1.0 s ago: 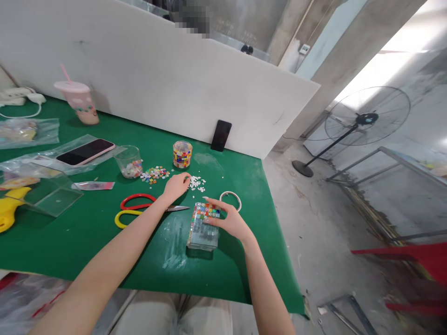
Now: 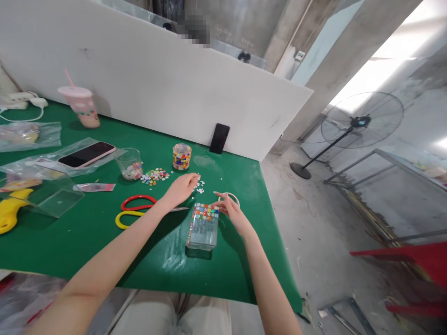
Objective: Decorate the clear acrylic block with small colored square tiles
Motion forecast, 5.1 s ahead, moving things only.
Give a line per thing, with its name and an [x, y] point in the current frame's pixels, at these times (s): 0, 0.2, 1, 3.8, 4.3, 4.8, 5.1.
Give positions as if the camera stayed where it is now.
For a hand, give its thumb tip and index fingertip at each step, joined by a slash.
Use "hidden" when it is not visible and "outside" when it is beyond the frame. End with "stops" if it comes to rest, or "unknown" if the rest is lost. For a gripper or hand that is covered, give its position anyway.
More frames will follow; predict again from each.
clear acrylic block with colored tiles: [203, 227] [204, 229] [211, 239] [210, 231] stops
thin white tape roll: [230, 202] [230, 202] [230, 202] [231, 210] [241, 281] [221, 283] [233, 271]
left hand: [202, 182]/[201, 178] [213, 209]/[212, 193] [214, 230]/[221, 212] unknown
right hand: [222, 196]/[212, 192] [215, 199]/[213, 195] [227, 199]/[216, 197] [228, 214]/[228, 210] [261, 307]/[243, 292] [226, 288]/[222, 286] [251, 279]/[255, 257]

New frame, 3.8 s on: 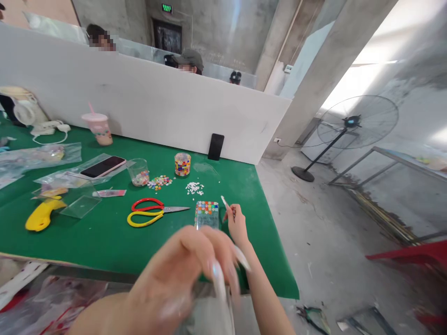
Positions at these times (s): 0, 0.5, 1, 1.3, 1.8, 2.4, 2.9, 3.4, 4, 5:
thin white tape roll: [227, 207] [223, 238] [208, 242] [221, 243] [210, 244] [220, 240] [225, 246] [226, 248] [226, 246] [221, 256]
right hand: [224, 209]/[224, 206] [235, 251]/[224, 245] [214, 249]/[209, 243] [234, 244]/[239, 231] [222, 244]/[226, 229] [227, 246]/[233, 227] [230, 251]/[231, 235] [230, 252]/[227, 240] [229, 253]/[227, 239] [222, 258]/[223, 239]

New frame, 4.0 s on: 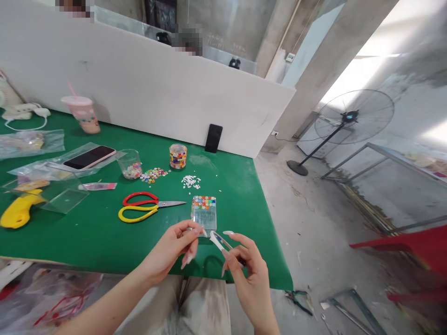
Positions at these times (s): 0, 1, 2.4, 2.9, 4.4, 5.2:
thin white tape roll: [224, 247] [219, 258] [220, 259] [221, 267] [222, 264] [245, 239]
left hand: [207, 227]/[201, 239] [209, 259]/[217, 248] [210, 267]/[214, 260] [207, 265]/[211, 259] [208, 264]/[211, 267] [173, 196]/[174, 190]
right hand: [227, 253]/[225, 239] [220, 260]/[221, 239] [220, 262]/[221, 235] [229, 269]/[231, 237] [220, 267]/[223, 233] [253, 249]/[268, 237]

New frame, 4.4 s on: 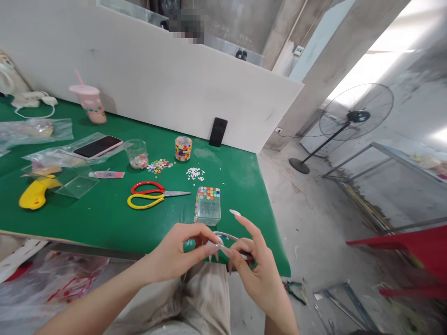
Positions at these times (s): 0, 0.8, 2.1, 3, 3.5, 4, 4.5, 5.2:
thin white tape roll: [228, 245] [251, 224] hidden hidden hidden hidden hidden hidden
left hand: [215, 245]/[218, 248] [183, 183]/[184, 177] [226, 155]/[217, 143] [218, 162]/[222, 168] [217, 166]/[219, 176] [218, 165]/[217, 177] [217, 167]/[214, 179] [220, 172]/[215, 180]
right hand: [226, 248]/[230, 217] [258, 233]/[273, 221] [229, 155]/[215, 153] [232, 156]/[218, 145] [225, 158]/[215, 152] [227, 158]/[214, 153] [228, 157]/[213, 155] [230, 154]/[216, 155]

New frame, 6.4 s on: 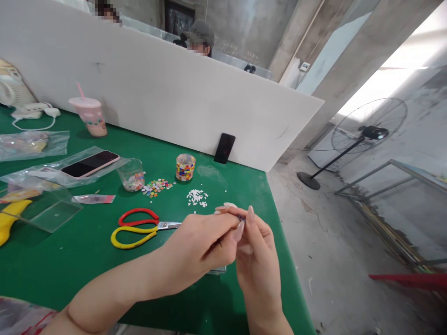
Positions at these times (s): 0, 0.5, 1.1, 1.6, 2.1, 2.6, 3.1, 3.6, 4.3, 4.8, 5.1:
left hand: [228, 230]/[223, 248] [227, 229]/[220, 249] [228, 230]/[220, 247] [229, 228]/[222, 245] [231, 229]/[224, 247] [228, 230]/[220, 247] [233, 225]/[215, 249] [224, 229]/[216, 245] [224, 228]/[212, 244] [222, 226]/[215, 245] [222, 224]/[223, 239]
right hand: [248, 208]/[227, 211] [249, 206]/[227, 209] [249, 207]/[226, 210] [249, 207]/[228, 209] [248, 210]/[230, 211] [249, 208]/[230, 209] [245, 214]/[231, 212] [243, 208]/[225, 207] [238, 210]/[223, 207] [239, 209]/[225, 207] [244, 206]/[227, 205]

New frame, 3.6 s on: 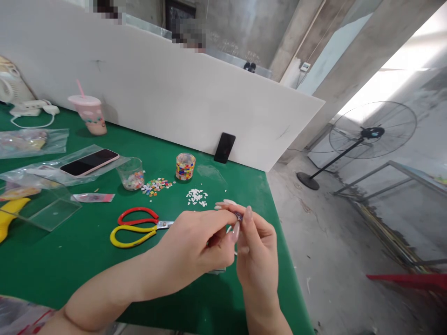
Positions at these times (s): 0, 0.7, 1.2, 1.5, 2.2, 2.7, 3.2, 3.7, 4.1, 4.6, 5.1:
small blue square tile: [239, 217] [236, 215] [235, 215] [239, 213] [237, 213] [239, 212] [261, 201] [222, 232] [216, 235] [216, 236] [221, 238]
left hand: [225, 229]/[217, 245] [224, 227]/[213, 243] [222, 225]/[215, 244] [222, 223]/[223, 238] [219, 223]/[221, 235] [220, 222]/[222, 235] [215, 187]/[215, 193] [209, 201]/[208, 197] [205, 192]/[209, 188] [210, 190]/[213, 185] [220, 210]/[222, 203]
right hand: [244, 208]/[225, 207] [239, 209]/[224, 206] [240, 209]/[225, 206] [245, 205]/[228, 204] [239, 207]/[225, 203] [242, 204]/[238, 203] [264, 195]/[248, 197] [224, 235]/[217, 230] [221, 237]/[214, 232] [222, 237]/[215, 230] [225, 239]/[226, 229]

